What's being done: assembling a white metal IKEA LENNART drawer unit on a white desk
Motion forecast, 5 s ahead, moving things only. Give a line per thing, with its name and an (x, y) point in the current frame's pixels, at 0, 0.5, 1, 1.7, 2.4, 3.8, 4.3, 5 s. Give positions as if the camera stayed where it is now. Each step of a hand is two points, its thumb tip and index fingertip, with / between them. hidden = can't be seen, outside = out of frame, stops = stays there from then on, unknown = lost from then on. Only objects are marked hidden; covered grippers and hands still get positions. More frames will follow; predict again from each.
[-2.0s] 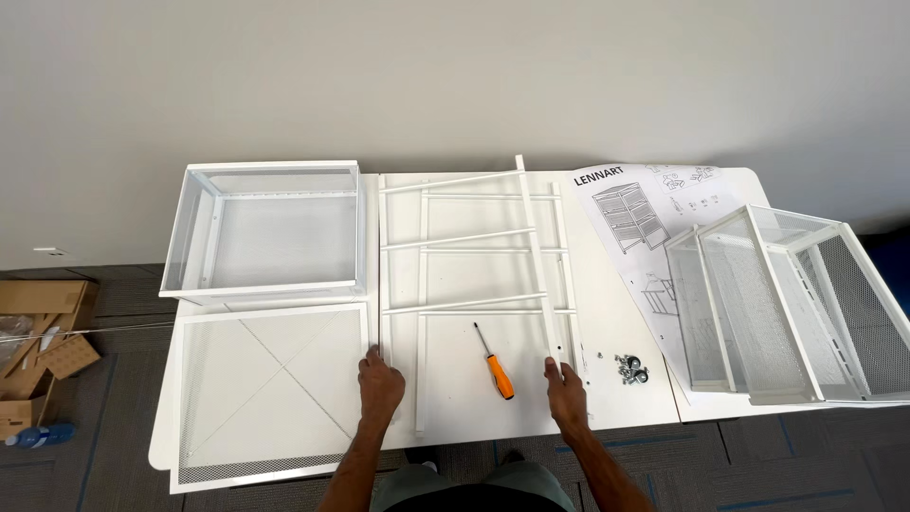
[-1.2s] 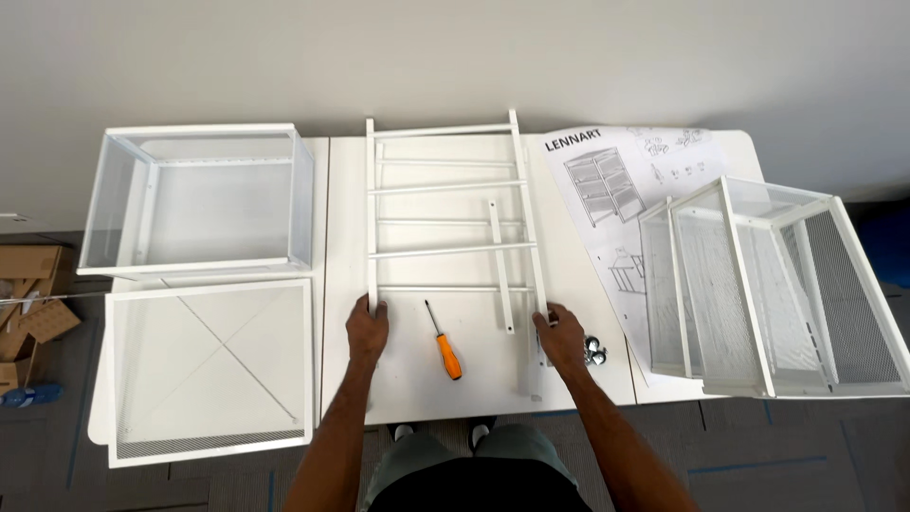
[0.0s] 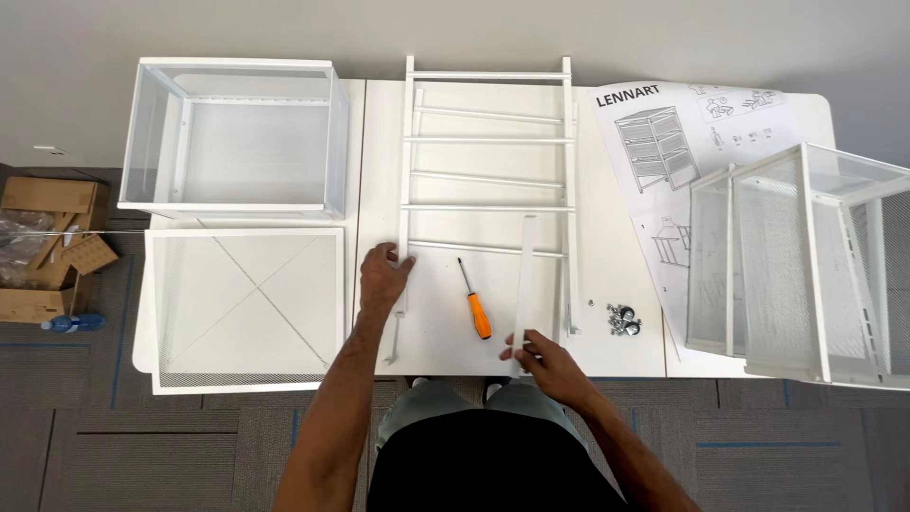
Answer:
short white metal crossbar: (523, 292) (479, 295) (348, 257) (370, 282) (386, 319) (378, 321) stops
orange-handled screwdriver: (475, 302) (475, 302) (475, 302) (475, 302) (475, 302) (638, 330) (636, 374) (462, 508)
small silver screw: (590, 302) (590, 302) (590, 302) (590, 302) (590, 302) hidden hidden (437, 455)
left hand: (409, 258)/(394, 249) (481, 313)/(481, 289) (374, 273)/(373, 260) (382, 297)/(377, 288) (398, 331)/(392, 323) (597, 317)/(596, 310) (588, 305)/(590, 309) (430, 458)/(441, 445)
right hand: (513, 349)/(509, 340) (480, 348)/(462, 334) (422, 342)/(425, 318) (401, 332)/(406, 307) (408, 344)/(408, 313) (630, 329)/(616, 324) (647, 378)/(624, 370) outside/(456, 508)

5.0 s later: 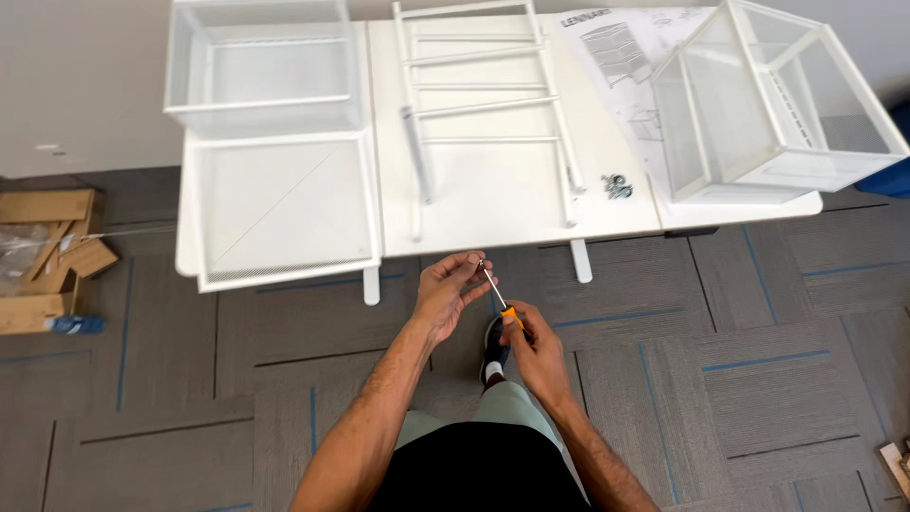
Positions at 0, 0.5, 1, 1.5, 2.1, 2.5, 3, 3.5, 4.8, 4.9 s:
orange-handled screwdriver: (508, 311) (451, 376) (487, 316) (457, 261) (434, 234) (433, 231) (431, 232) (433, 236) stops
small silver screw: (481, 262) (429, 323) (466, 259) (441, 218) (425, 197) (425, 195) (423, 196) (427, 200) hidden hidden
left hand: (476, 257)/(483, 254) (430, 313)/(442, 309) (447, 258)/(466, 262) (421, 172)/(409, 155) (423, 174)/(423, 167) (423, 172)/(423, 165) (424, 172)/(422, 166) (432, 174)/(431, 178) (430, 177)/(423, 183) (431, 176)/(424, 184)
right hand: (509, 315)/(503, 306) (452, 383)/(451, 368) (480, 327)/(472, 315) (452, 274)/(452, 273) (431, 248)/(435, 249) (428, 245)/(433, 247) (427, 246)/(432, 247) (429, 250)/(439, 251) (447, 251)/(436, 262) (451, 250)/(430, 259)

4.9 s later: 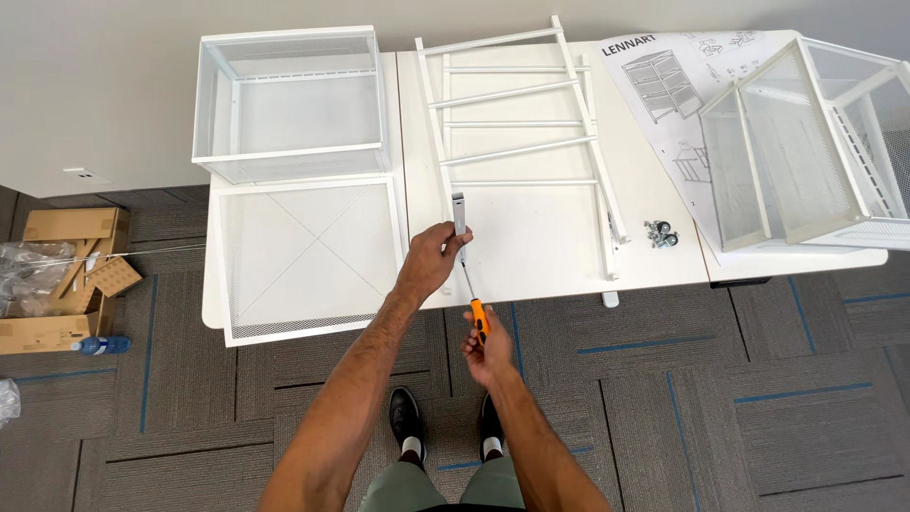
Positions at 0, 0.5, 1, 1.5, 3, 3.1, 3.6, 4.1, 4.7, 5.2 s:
orange-handled screwdriver: (476, 304) (470, 304) (480, 306) (475, 304) (473, 308) (468, 311) (464, 312) (464, 315) (474, 307) (458, 316)
left hand: (471, 234)/(463, 240) (470, 235)/(462, 242) (473, 236)/(465, 241) (471, 235)/(465, 242) (460, 245)/(457, 252) stops
right hand: (490, 307)/(467, 315) (479, 305)/(467, 311) (473, 304)/(482, 307) (465, 304)/(473, 312) (465, 310)/(476, 307) (462, 310)/(471, 307) (468, 303)/(454, 315) (474, 307)/(452, 316) (469, 305)/(475, 308) (459, 306)/(446, 320)

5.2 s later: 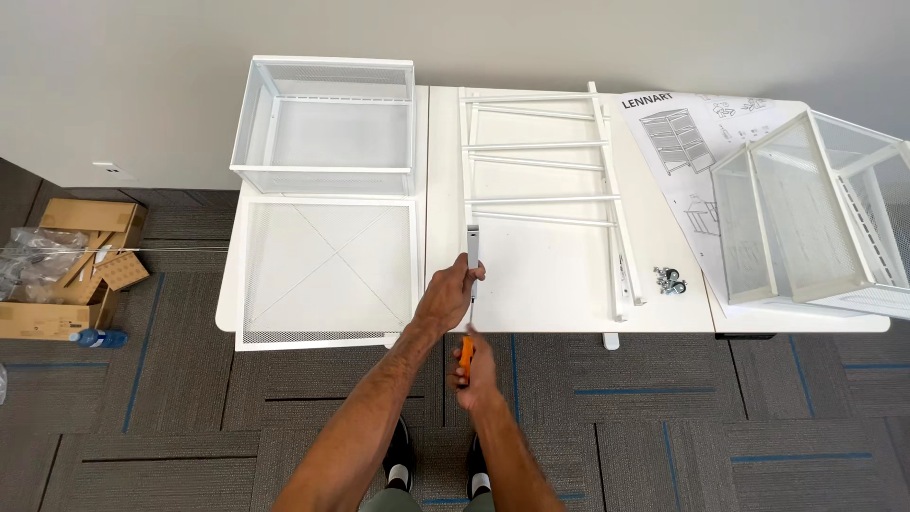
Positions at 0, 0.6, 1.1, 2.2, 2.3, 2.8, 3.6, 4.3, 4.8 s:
white ladder-like side frame: (540, 176) (538, 179) (539, 178) (527, 179) (525, 179) (526, 180) (520, 183) (520, 184) (535, 181)
short white metal crossbar: (473, 262) (468, 261) (472, 251) (460, 262) (458, 262) (458, 254) (458, 269) (454, 278) (479, 267)
orange-handled screwdriver: (468, 341) (470, 344) (484, 340) (468, 346) (468, 349) (467, 344) (467, 355) (469, 350) (486, 342)
right hand: (469, 331)/(455, 344) (475, 339)/(458, 340) (475, 341)/(484, 338) (472, 337)/(458, 345) (473, 337)/(457, 344) (459, 339)/(463, 344) (463, 345)/(460, 353) (459, 346)/(466, 347) (486, 344)/(480, 350)

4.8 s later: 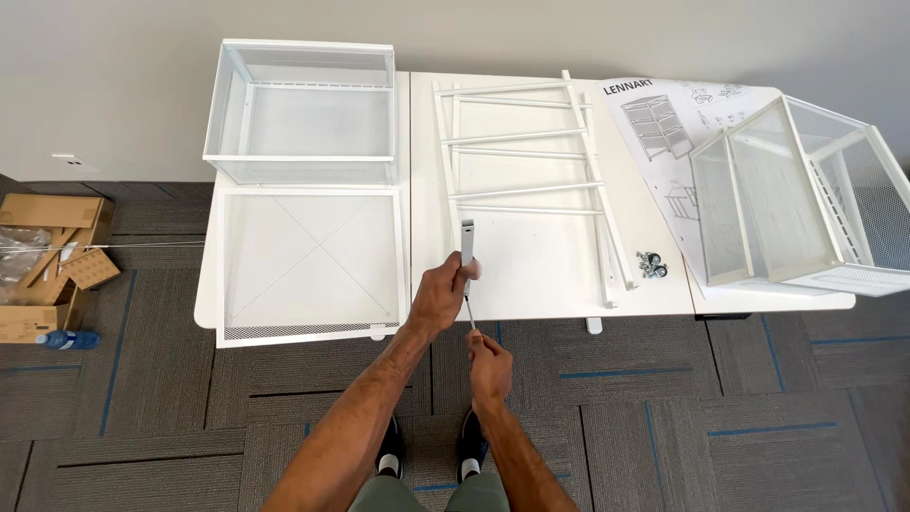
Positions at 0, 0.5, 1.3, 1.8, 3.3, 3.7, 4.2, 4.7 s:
short white metal crossbar: (466, 256) (458, 255) (458, 257) (451, 257) (442, 258) (442, 254) (441, 263) (435, 264)
orange-handled screwdriver: (475, 331) (465, 343) (466, 343) (458, 343) (451, 347) (453, 352) (451, 347) (445, 349)
left hand: (471, 267)/(474, 278) (464, 265)/(465, 275) (457, 268)/(456, 280) (449, 269)/(451, 281) (444, 270)/(446, 284) (445, 262)/(445, 279) (440, 272)/(448, 281) (438, 272)/(447, 281)
right hand: (475, 333)/(469, 339) (465, 332)/(453, 342) (464, 339)/(459, 347) (466, 334)/(449, 339) (453, 336)/(446, 342) (443, 346)/(449, 349) (455, 340)/(439, 344) (450, 339)/(435, 342)

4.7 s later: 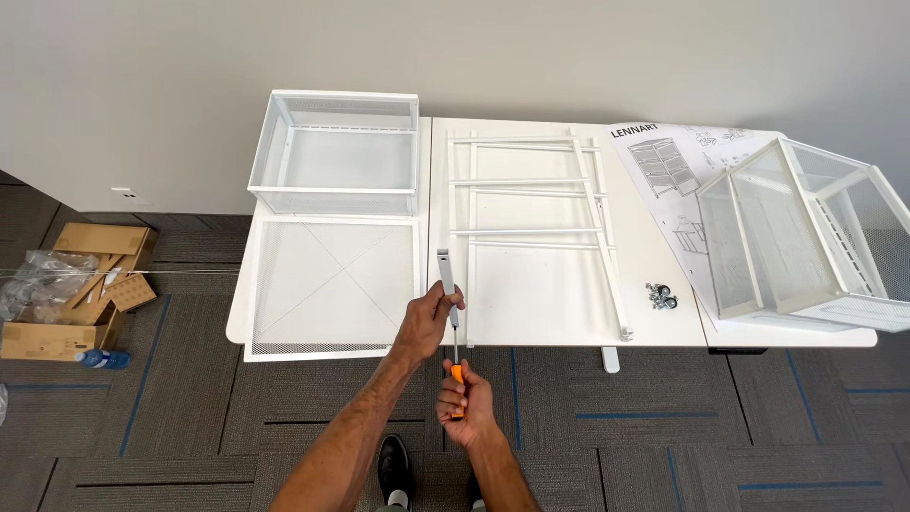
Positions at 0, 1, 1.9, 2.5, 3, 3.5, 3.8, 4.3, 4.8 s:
short white metal crossbar: (448, 284) (435, 276) (438, 294) (431, 298) (428, 305) stops
orange-handled screwdriver: (456, 370) (445, 370) (541, 403) (601, 399) (621, 394) (690, 377) (707, 371) (733, 381) (684, 360)
left hand: (451, 293)/(459, 302) (436, 285)/(445, 297) (443, 299)/(453, 303) (448, 304)/(440, 290) (432, 380)/(429, 371) (607, 342)/(606, 335) (652, 320)/(645, 319) (651, 309)/(643, 311) (639, 330)/(632, 326)
right hand: (461, 361)/(447, 363) (452, 362)/(439, 362) (544, 399)/(525, 397) (607, 392)/(588, 389) (638, 391)/(608, 385) (706, 370)/(676, 367) (723, 368)/(698, 368) (744, 374)/(720, 376) (695, 355)/(673, 358)

